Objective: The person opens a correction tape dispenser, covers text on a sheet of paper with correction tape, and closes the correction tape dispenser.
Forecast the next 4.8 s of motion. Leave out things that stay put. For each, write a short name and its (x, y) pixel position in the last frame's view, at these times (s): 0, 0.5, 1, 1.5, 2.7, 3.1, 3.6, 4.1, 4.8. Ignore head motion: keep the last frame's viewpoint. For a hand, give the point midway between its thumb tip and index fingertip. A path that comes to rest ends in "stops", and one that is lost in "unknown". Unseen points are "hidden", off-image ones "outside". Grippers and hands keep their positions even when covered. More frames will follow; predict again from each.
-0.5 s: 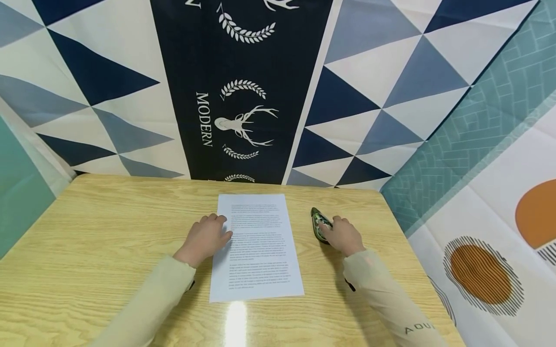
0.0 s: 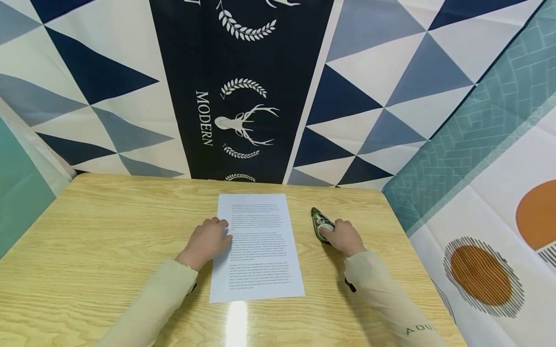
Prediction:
green and black correction tape dispenser: (322, 227) (323, 226) (323, 227) (322, 226) (319, 223) (311, 223) (303, 227) (295, 228) (289, 229)
small dark dispenser cap: (314, 211) (314, 211) (313, 211) (311, 210) (302, 209) (292, 213) (283, 221) (275, 224) (269, 226)
right hand: (338, 227) (338, 228) (338, 229) (335, 229) (335, 217) (327, 219) (319, 222) (310, 223) (305, 224)

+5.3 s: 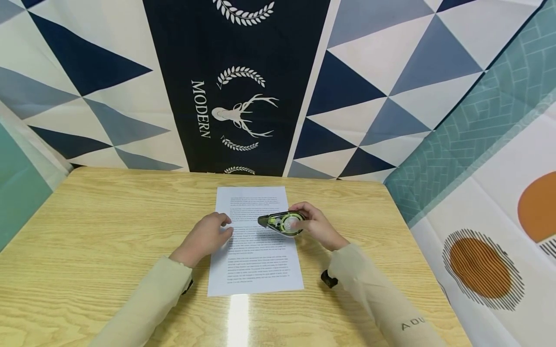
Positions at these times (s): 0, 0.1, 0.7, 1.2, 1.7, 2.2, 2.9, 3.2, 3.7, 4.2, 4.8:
green and black correction tape dispenser: (285, 223) (284, 223) (280, 225) (276, 225) (273, 226) stops
small dark dispenser cap: (262, 221) (262, 222) (258, 224) (253, 225) (250, 226) (248, 227) stops
left hand: (240, 227) (240, 226) (244, 226) (248, 228) (253, 229) stops
right hand: (300, 217) (299, 217) (294, 218) (290, 219) (287, 219) (285, 220) (283, 220) stops

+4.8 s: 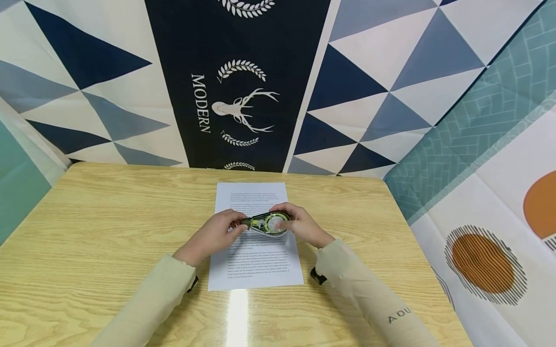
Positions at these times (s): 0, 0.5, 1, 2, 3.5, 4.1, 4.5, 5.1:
green and black correction tape dispenser: (269, 223) (272, 223) (274, 223) (279, 224) (286, 224) stops
small dark dispenser cap: (246, 223) (240, 223) (233, 221) (201, 222) (177, 228) (174, 228) stops
left hand: (256, 224) (251, 224) (244, 222) (210, 222) (187, 229) (183, 231) stops
right hand: (281, 217) (285, 216) (287, 217) (292, 218) (299, 219) stops

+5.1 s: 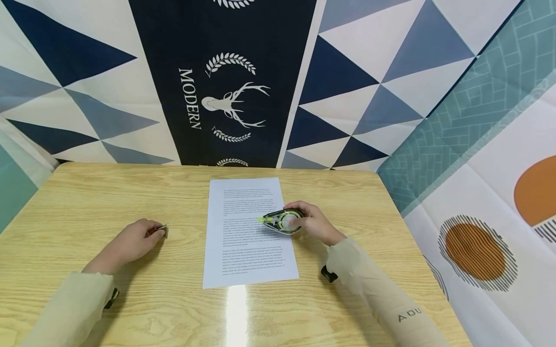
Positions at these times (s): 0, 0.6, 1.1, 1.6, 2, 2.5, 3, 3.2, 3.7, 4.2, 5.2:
left hand: (173, 232) (173, 232) (174, 230) (173, 229) (173, 229) (171, 226) (175, 221) (182, 220) (203, 221) (217, 221) (228, 223)
right hand: (296, 216) (296, 216) (298, 216) (297, 217) (297, 217) (297, 216) (297, 215) (296, 215) (294, 214) (292, 213) (287, 208)

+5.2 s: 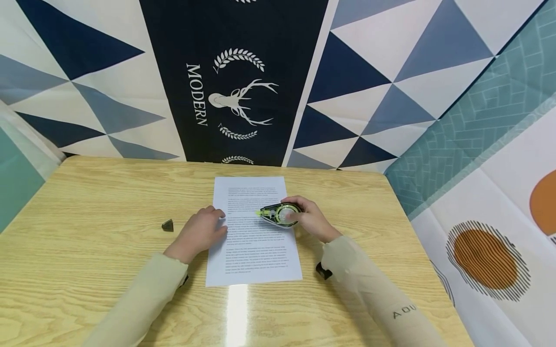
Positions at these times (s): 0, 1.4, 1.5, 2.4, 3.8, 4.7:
green and black correction tape dispenser: (280, 214) (268, 210) (268, 210) (258, 209) (247, 208) (247, 208)
right hand: (292, 208) (280, 203) (279, 203) (270, 202) (256, 203) (256, 203)

